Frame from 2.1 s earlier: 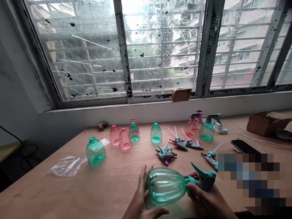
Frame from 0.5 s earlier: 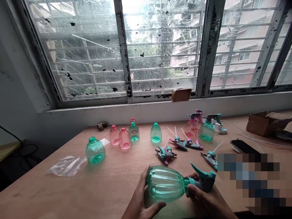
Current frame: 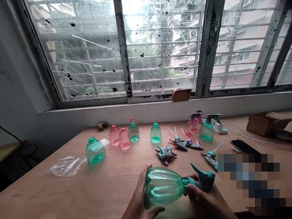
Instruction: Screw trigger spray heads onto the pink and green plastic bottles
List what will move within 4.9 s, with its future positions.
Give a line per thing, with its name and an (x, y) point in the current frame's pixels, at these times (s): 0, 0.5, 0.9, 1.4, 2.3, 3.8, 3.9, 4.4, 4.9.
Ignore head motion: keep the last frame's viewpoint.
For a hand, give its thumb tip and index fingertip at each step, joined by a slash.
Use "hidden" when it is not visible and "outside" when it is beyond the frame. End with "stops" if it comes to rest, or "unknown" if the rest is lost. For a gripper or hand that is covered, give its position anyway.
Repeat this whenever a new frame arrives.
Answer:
left hand: (164, 209)/(148, 166) (162, 208)/(148, 166) (159, 196)/(153, 167) (161, 204)/(149, 167) (159, 199)/(149, 165) (161, 203)/(149, 166) (156, 198)/(149, 166) (157, 197)/(149, 166) (157, 195)/(153, 168)

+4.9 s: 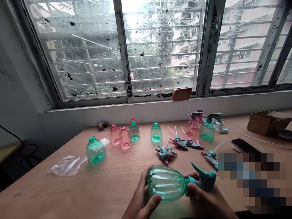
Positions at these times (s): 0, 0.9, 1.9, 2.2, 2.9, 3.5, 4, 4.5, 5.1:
left hand: (157, 194)/(153, 167) (165, 210)/(152, 167) (157, 198)/(150, 166) (161, 202)/(150, 165) (156, 194)/(148, 165) (164, 209)/(151, 166) (166, 209)/(150, 164) (163, 204)/(151, 166) (157, 192)/(149, 165)

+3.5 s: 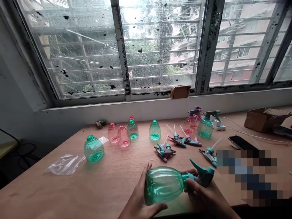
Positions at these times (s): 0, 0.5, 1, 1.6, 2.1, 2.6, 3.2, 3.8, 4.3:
green plastic bottle: (165, 184) (167, 181) (166, 182) (165, 180) (165, 178) stops
left hand: (162, 205)/(150, 164) (165, 205)/(149, 161) (161, 200)/(150, 164) (156, 189)/(148, 162) (157, 189)/(148, 162) (159, 190)/(148, 161) (154, 183)/(151, 163) (157, 189)/(149, 163) (155, 187)/(150, 166)

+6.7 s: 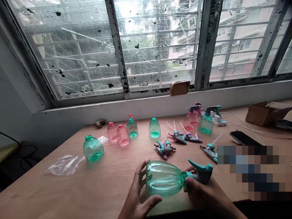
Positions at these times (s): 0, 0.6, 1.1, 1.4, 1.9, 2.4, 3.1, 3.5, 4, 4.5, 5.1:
left hand: (159, 197)/(146, 163) (160, 197)/(149, 163) (159, 197)/(150, 163) (157, 194)/(148, 163) (159, 197)/(148, 165) (157, 194)/(148, 162) (159, 195)/(149, 162) (156, 188)/(149, 163) (156, 187)/(148, 163) (158, 194)/(146, 161) (162, 199)/(149, 162)
right hand: (186, 176)/(184, 174) (186, 177)/(184, 175) (188, 173)/(187, 174) (187, 177)/(185, 175) (185, 170)/(187, 185) (185, 175)/(185, 187) (186, 170)/(184, 173) (184, 178)/(181, 170) (184, 176)/(181, 172) (185, 175)/(183, 174) (186, 171)/(189, 176)

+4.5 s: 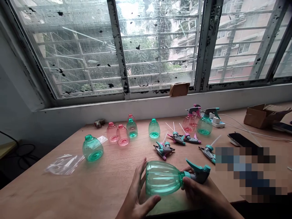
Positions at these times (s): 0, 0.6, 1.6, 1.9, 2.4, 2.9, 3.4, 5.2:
teal and grey trigger spray head: (199, 173) (200, 170) (199, 177) (199, 179) (197, 178) (200, 176) (202, 173) (201, 166)
left hand: (157, 194)/(145, 162) (160, 199)/(148, 162) (153, 186)/(148, 163) (154, 188)/(147, 163) (154, 189)/(147, 163) (156, 193)/(146, 161) (161, 202)/(151, 165) (149, 194)/(151, 165)
right hand: (183, 175)/(182, 175) (185, 171)/(187, 177) (181, 180)/(180, 178) (180, 182)/(179, 178) (181, 181)/(180, 181) (183, 179)/(182, 179) (186, 173)/(184, 179) (171, 199)/(173, 165)

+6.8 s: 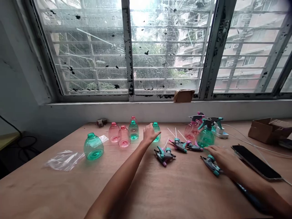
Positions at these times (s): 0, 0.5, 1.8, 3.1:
green plastic bottle: (156, 133) (140, 168) (146, 175) (159, 183)
teal and grey trigger spray head: (211, 164) (199, 179) (202, 176) (192, 186)
left hand: (157, 129)/(155, 125) (144, 169)/(138, 152) (142, 186)/(139, 162) (158, 201)/(145, 163)

